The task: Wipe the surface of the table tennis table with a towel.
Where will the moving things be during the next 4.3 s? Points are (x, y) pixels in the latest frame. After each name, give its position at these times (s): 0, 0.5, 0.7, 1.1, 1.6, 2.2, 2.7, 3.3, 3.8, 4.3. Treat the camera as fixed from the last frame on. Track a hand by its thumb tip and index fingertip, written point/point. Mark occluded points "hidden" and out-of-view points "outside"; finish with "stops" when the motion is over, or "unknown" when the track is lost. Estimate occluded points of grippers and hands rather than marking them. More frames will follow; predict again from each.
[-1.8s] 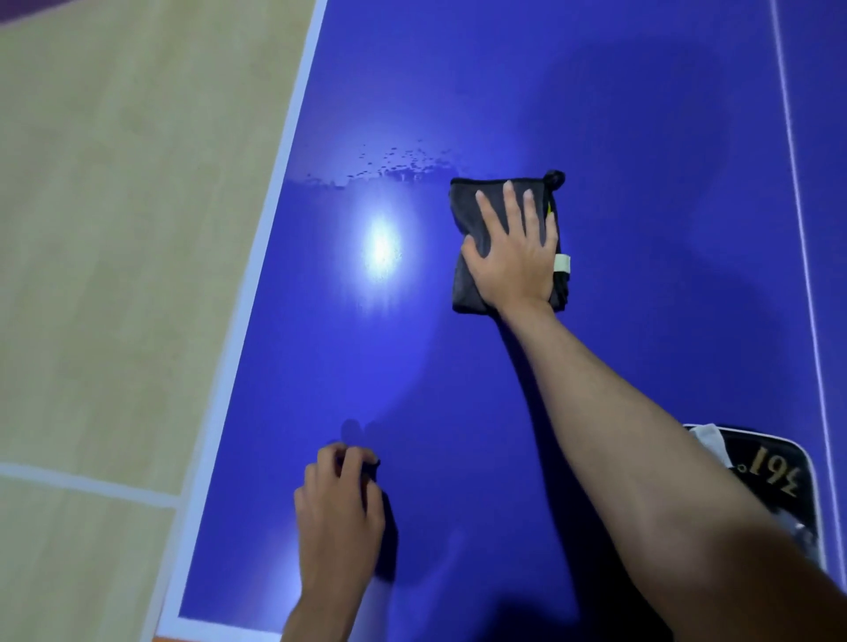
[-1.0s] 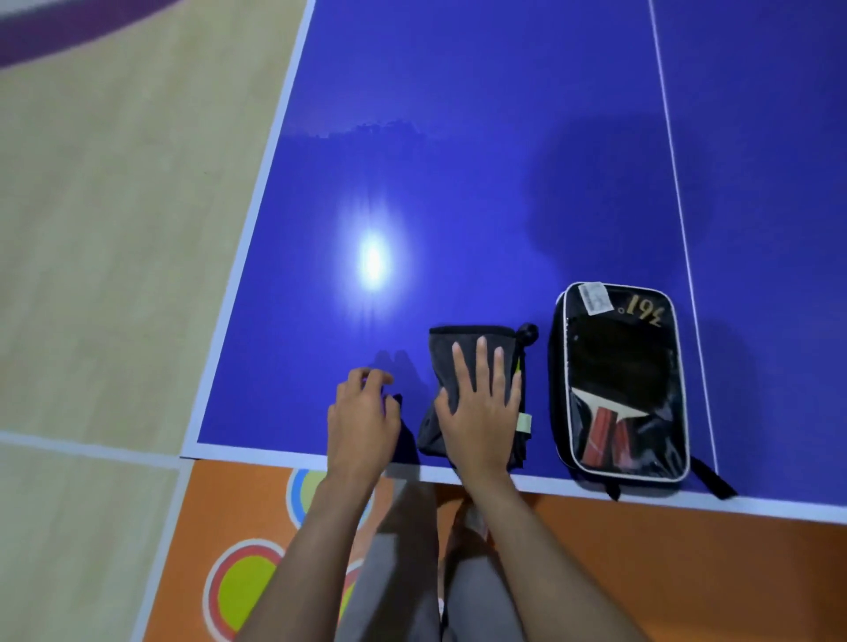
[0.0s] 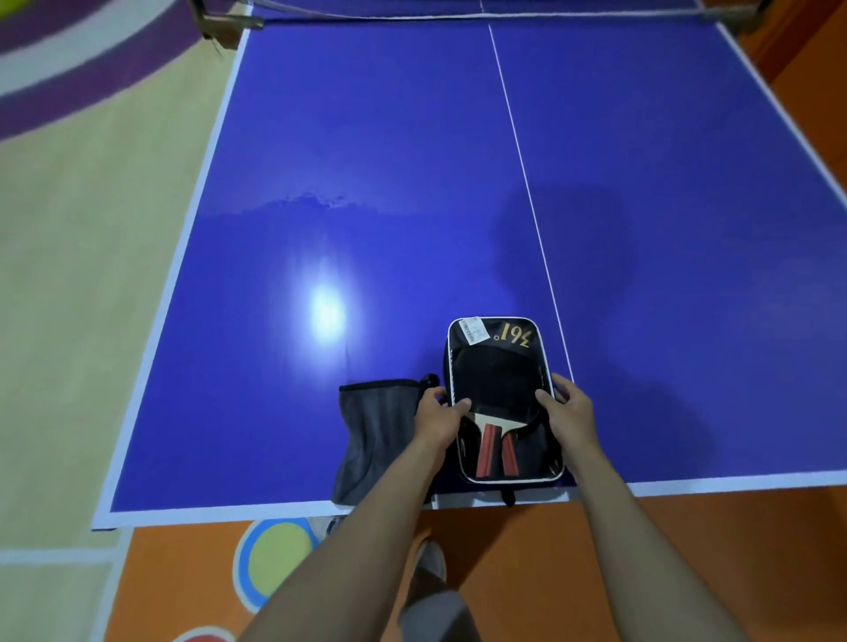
dark gray folded towel: (381, 437) (381, 437) (381, 437) (381, 437) (381, 437) (382, 429) (383, 288) (384, 245) (396, 399) (411, 421)
black table tennis paddle case: (503, 400) (354, 393) (255, 417) (170, 426) stops
left hand: (466, 403)/(445, 391) (306, 407)/(296, 400) (206, 429)/(198, 422) (118, 432)/(118, 424) (153, 417)/(149, 397) (311, 398)/(317, 375) (314, 361)/(319, 329) (304, 362)/(318, 316) (314, 367)/(320, 328) (334, 377)/(341, 341)
right hand: (541, 393)/(550, 377) (388, 391)/(396, 363) (291, 415)/(304, 387) (217, 428)/(216, 401) (337, 399)/(326, 389) (350, 418)/(369, 379) (360, 282)/(372, 254) (364, 243)/(371, 220) (369, 394)/(380, 357) (381, 415)/(393, 374)

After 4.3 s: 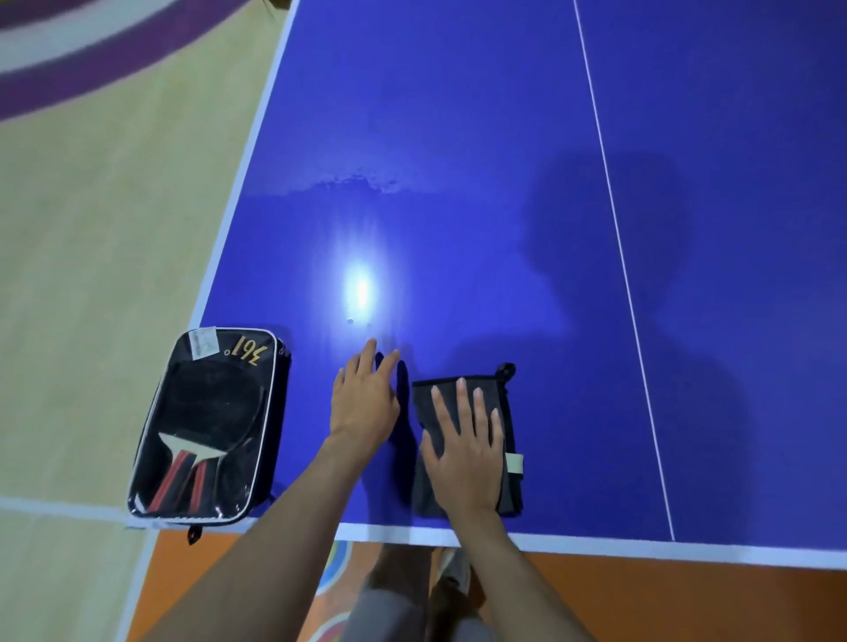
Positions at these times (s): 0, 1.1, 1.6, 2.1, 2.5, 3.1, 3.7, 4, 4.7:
dark gray folded towel: (464, 446) (489, 274) (520, 477) (528, 369) (528, 246) (544, 314) (578, 486) (581, 402) (595, 227)
left hand: (382, 387)/(391, 347) (397, 348)/(405, 324) (424, 348)/(422, 340) (451, 333)/(457, 311) (454, 357)/(457, 318) (459, 331)/(458, 309) (492, 371)/(498, 330) (508, 339)/(508, 311) (508, 336)/(505, 309)
right hand: (430, 433)/(446, 388) (462, 266)/(470, 238) (484, 466)/(502, 422) (497, 357)/(510, 318) (501, 235)/(513, 208) (515, 306)/(525, 274) (540, 472)/(558, 429) (548, 387)/(565, 347) (564, 216)/(573, 190)

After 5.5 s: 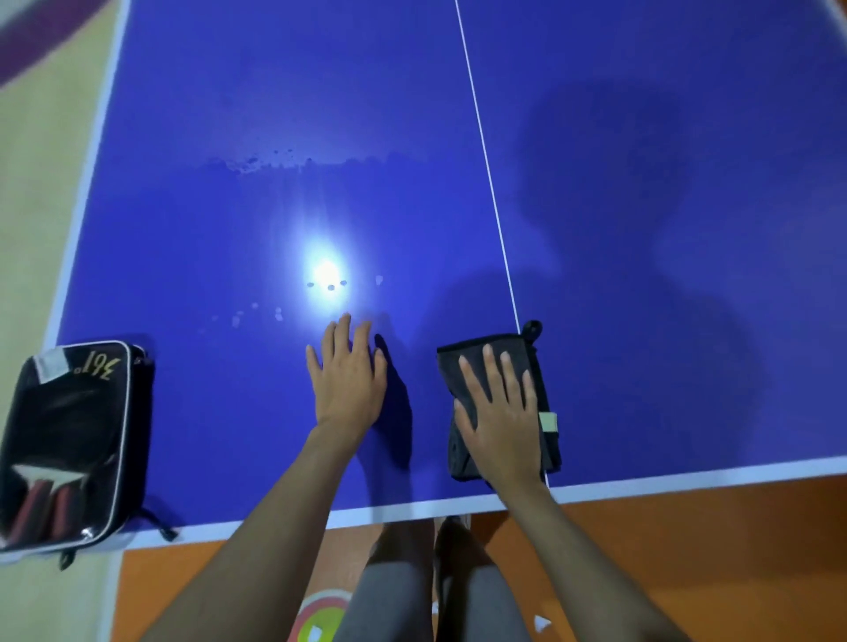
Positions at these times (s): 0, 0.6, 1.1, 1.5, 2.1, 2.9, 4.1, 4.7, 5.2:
dark gray folded towel: (499, 408) (495, 436) (465, 344) (425, 297) (252, 325) (175, 235) outside (103, 168) (233, 146)
left hand: (374, 353)/(363, 326) (338, 418)/(321, 379) (276, 386)/(260, 348) (242, 370)/(230, 338) (131, 356)/(149, 334) outside outside (91, 86)/(107, 91) (246, 65)/(263, 75)
right hand: (462, 401)/(475, 358) (458, 422)/(473, 379) (433, 328)/(448, 292) (394, 283)/(406, 250) (217, 327)/(217, 291) (161, 209)/(152, 200) outside/(19, 162) (118, 150)/(143, 145) (250, 133)/(273, 134)

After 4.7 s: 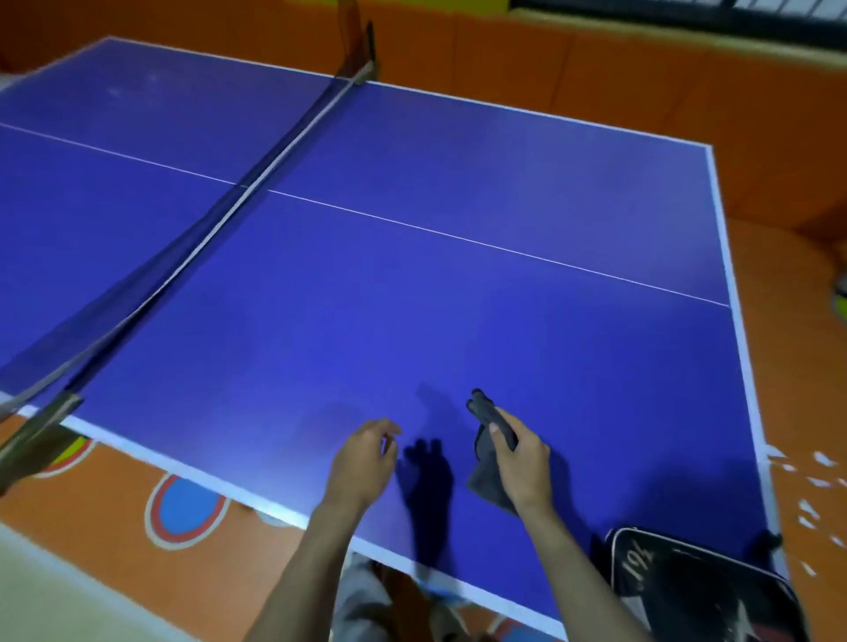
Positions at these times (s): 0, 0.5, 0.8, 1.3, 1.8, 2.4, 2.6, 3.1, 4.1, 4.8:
dark gray folded towel: (495, 453) (479, 367) (464, 348) (489, 276) (477, 285) (439, 339) (456, 298) (462, 267) (410, 288) (410, 266)
left hand: (389, 445)/(398, 435) (392, 338)/(403, 332) (400, 301)/(404, 290) (403, 305)/(405, 295) (403, 302)/(405, 293) (403, 303)/(406, 293) (401, 303)/(405, 295) (405, 300)/(409, 294) (321, 280)/(326, 273) (325, 283)/(329, 273)
right hand: (495, 427)/(492, 409) (481, 347)/(484, 336) (445, 334)/(458, 317) (471, 265)/(483, 250) (460, 273)/(468, 261) (425, 328)/(438, 309) (442, 286)/(454, 271) (445, 256)/(454, 246) (396, 277)/(409, 264) (394, 257)/(404, 244)

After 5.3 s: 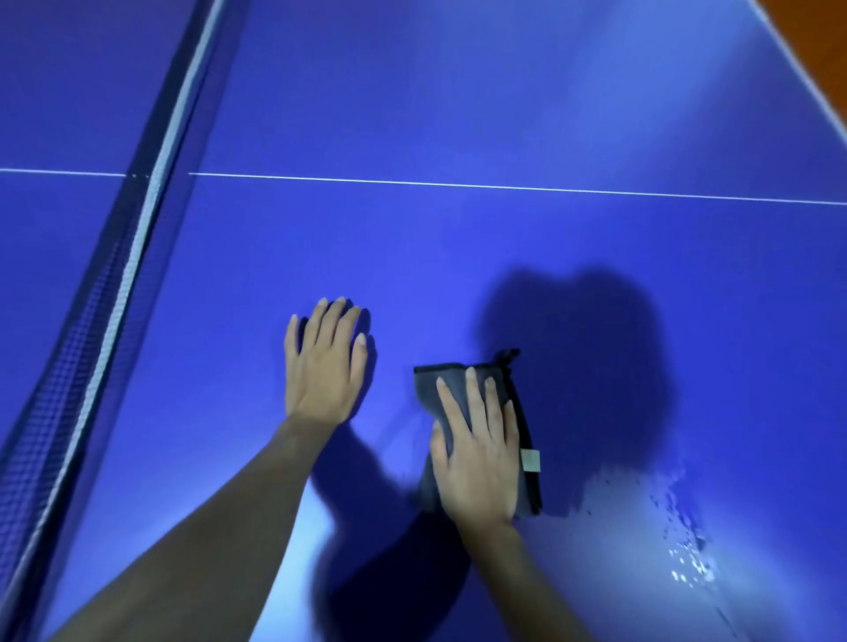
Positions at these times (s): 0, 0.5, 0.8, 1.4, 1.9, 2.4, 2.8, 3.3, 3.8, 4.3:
dark gray folded towel: (476, 438) (471, 255) (464, 214) (417, 392) (409, 313) (403, 209) (350, 336) (326, 381) (347, 222) (305, 300)
left hand: (355, 338)/(351, 315) (355, 341)/(347, 319) (354, 340)/(347, 318) (330, 338)/(337, 305) (286, 352)/(284, 323) (293, 353)/(288, 322) (268, 344)/(271, 312) (228, 357)/(235, 326) (238, 355)/(248, 331) (216, 347)/(228, 319)
right hand: (443, 429)/(450, 384) (442, 244)/(449, 217) (438, 203)/(442, 179) (385, 382)/(393, 342) (378, 304)/(387, 267) (373, 201)/(381, 177) (317, 326)/(328, 291) (292, 371)/(303, 326) (313, 212)/(323, 184) (270, 292)/(280, 261)

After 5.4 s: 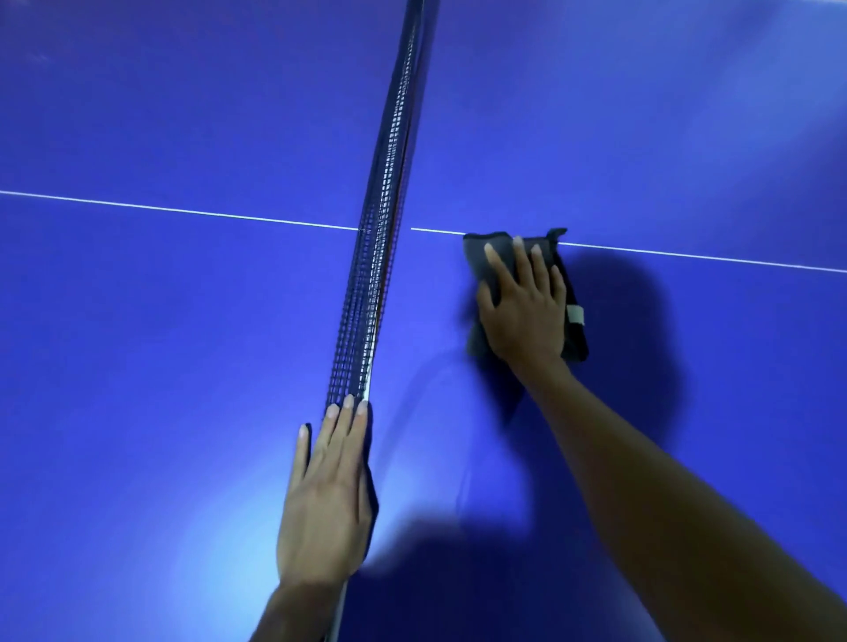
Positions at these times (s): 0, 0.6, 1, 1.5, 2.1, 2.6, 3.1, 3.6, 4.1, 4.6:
dark gray folded towel: (524, 298) (469, 445) (454, 446) (436, 270) (418, 394) outside outside outside (500, 633) outside
left hand: (353, 469)/(358, 407) (337, 454)/(346, 404) (333, 459)/(329, 412) (334, 461)/(332, 413) (328, 454)/(327, 406) outside/(278, 568) outside outside outside outside
right hand: (487, 286)/(494, 250) (430, 439)/(433, 390) (410, 436)/(412, 386) (397, 264)/(399, 230) (376, 390)/(380, 346) outside/(351, 596) outside outside (452, 620)/(462, 557) outside

